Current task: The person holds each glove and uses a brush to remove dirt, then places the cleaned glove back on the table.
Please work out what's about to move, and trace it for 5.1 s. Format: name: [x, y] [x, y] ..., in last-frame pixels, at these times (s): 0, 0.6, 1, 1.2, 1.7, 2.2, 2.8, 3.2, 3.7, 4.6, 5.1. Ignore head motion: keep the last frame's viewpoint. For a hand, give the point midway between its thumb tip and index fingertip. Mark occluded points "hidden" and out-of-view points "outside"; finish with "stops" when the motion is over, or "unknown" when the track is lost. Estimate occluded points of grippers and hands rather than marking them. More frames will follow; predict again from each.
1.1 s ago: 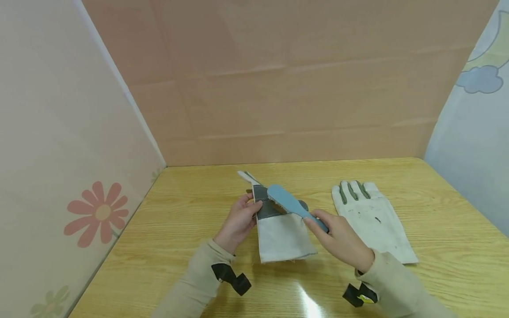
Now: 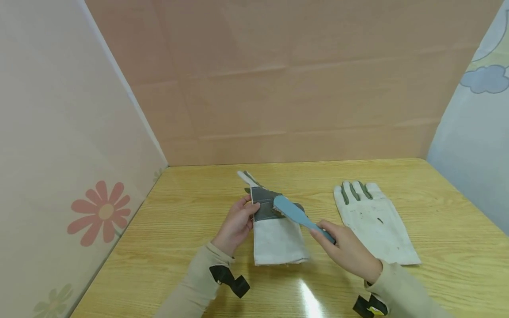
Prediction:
light blue cleaning brush: [302, 218] [298, 219] [300, 211] [296, 215] [311, 206] [303, 210] [298, 205] [306, 217] [295, 206] [299, 211] [302, 202]
right hand: [319, 239] [315, 239] [318, 233] [313, 236] [326, 227] [317, 230] [314, 228] [322, 235] [309, 227] [313, 232] [316, 226]

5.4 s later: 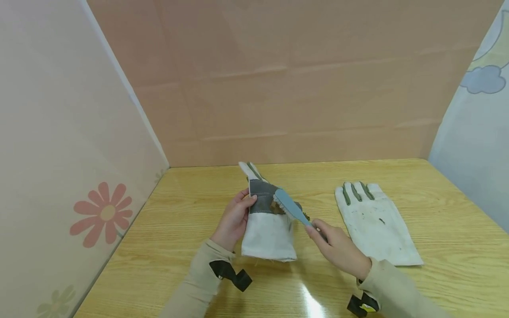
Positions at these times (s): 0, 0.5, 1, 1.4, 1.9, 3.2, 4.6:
light blue cleaning brush: [299, 215] [304, 205] [303, 217] [301, 206] [303, 219] [302, 210] [305, 219]

